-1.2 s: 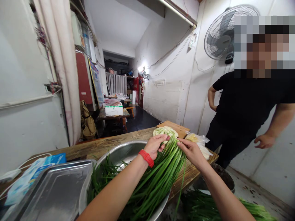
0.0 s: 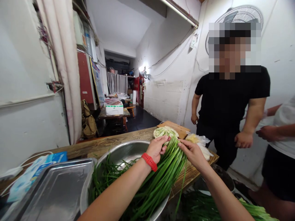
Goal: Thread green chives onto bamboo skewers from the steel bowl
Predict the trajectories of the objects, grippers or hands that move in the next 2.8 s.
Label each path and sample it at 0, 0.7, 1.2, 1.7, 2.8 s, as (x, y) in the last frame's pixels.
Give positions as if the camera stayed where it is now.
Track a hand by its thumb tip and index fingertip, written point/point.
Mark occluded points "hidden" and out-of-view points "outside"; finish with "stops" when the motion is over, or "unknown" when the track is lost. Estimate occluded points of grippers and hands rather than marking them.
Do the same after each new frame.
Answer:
large skewered bunch of green chives: (163, 172) (163, 173) (162, 171) (160, 171) (156, 136)
left hand: (169, 136)/(170, 139) (169, 137)/(170, 137) (170, 139)/(170, 141) (170, 139)/(170, 140) (150, 165)/(155, 157)
right hand: (179, 144)/(175, 140) (179, 145)/(174, 141) (176, 144)/(172, 140) (176, 145)/(172, 138) (177, 103)/(174, 105)

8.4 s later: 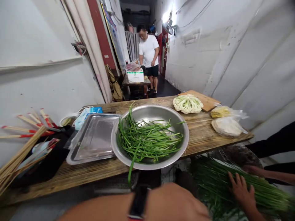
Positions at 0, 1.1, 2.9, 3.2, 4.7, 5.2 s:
thin bamboo skewer: hidden hidden (170, 139) (180, 157) (184, 124) (170, 137)
small bunch of green chive stalks: hidden hidden hidden hidden (134, 81) (140, 138)
loose heap of green chives: (147, 139) (149, 128) (130, 131) stops
left hand: outside (144, 135)/(154, 121) unknown
right hand: (232, 185)/(231, 174) (186, 189)/(187, 177) (183, 165)/(181, 147) (185, 170)/(176, 158) (184, 133)/(184, 122) (171, 140)/(169, 131)

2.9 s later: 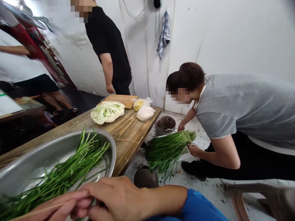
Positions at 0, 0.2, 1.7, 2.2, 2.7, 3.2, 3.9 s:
thin bamboo skewer: (51, 207) (90, 202) (86, 157) (82, 181) (81, 167) (75, 172) (77, 174)
right hand: (88, 211)/(81, 193) (99, 209)/(85, 208) (89, 168)/(87, 153) (81, 186)/(80, 174) (75, 169)/(69, 159) (74, 175)/(66, 166) (75, 177)/(69, 169)

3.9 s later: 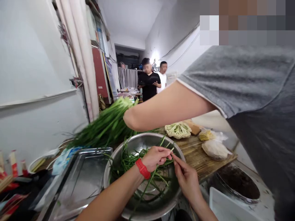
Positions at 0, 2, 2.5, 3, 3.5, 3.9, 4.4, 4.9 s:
thin bamboo skewer: (175, 162) hidden (205, 194) (205, 191) (193, 180) (190, 177) (191, 179) (200, 186)
small bunch of green chive stalks: (152, 175) hidden outside (182, 218) (179, 211) (177, 211) (173, 214) (171, 220)
left hand: (172, 152)/(173, 156) (137, 139)/(136, 123) (176, 158)/(174, 158) (186, 155)/(188, 154) (187, 164)/(188, 168) (185, 165)/(185, 169) (185, 168)/(186, 170) (178, 161)/(179, 161)

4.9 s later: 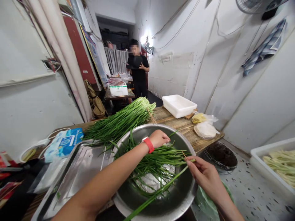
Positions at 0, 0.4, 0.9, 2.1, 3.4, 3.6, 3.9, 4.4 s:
thin bamboo skewer: (188, 162) (195, 165) (195, 162) (180, 151) (198, 161) (201, 176) (200, 171) (191, 156)
small bunch of green chive stalks: (161, 190) (170, 181) (172, 179) (161, 174) (170, 182) (174, 190) (176, 184) (171, 177)
left hand: (169, 143)/(170, 143) (178, 151)/(178, 151) (173, 130)/(174, 128) (174, 139)/(177, 141) (168, 136)/(171, 136) (170, 143)/(172, 143) (174, 150)/(174, 152) (170, 144)/(169, 143)
right hand: (187, 162)/(184, 159) (195, 170)/(192, 163) (195, 167)/(192, 161) (179, 152)/(173, 148) (196, 165)/(194, 161) (199, 177)/(198, 174) (198, 170)/(196, 168) (190, 157)/(188, 158)

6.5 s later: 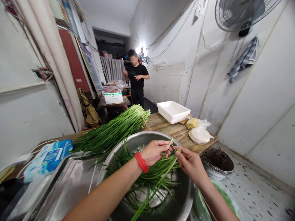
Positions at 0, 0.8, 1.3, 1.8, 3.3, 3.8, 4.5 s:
thin bamboo skewer: (179, 155) (179, 156) (180, 157) hidden hidden (233, 138) (206, 138)
small bunch of green chive stalks: (159, 181) (159, 183) (160, 183) (157, 180) hidden (203, 126) (181, 146)
loose heap of green chives: (145, 177) (145, 177) (145, 177) (145, 177) (150, 175) (147, 157) (137, 162)
left hand: (173, 147)/(174, 145) (174, 148)/(175, 146) (174, 149)/(174, 149) (175, 152)/(176, 150) (142, 175)/(144, 172) (157, 171)/(164, 162) (175, 177)/(185, 174)

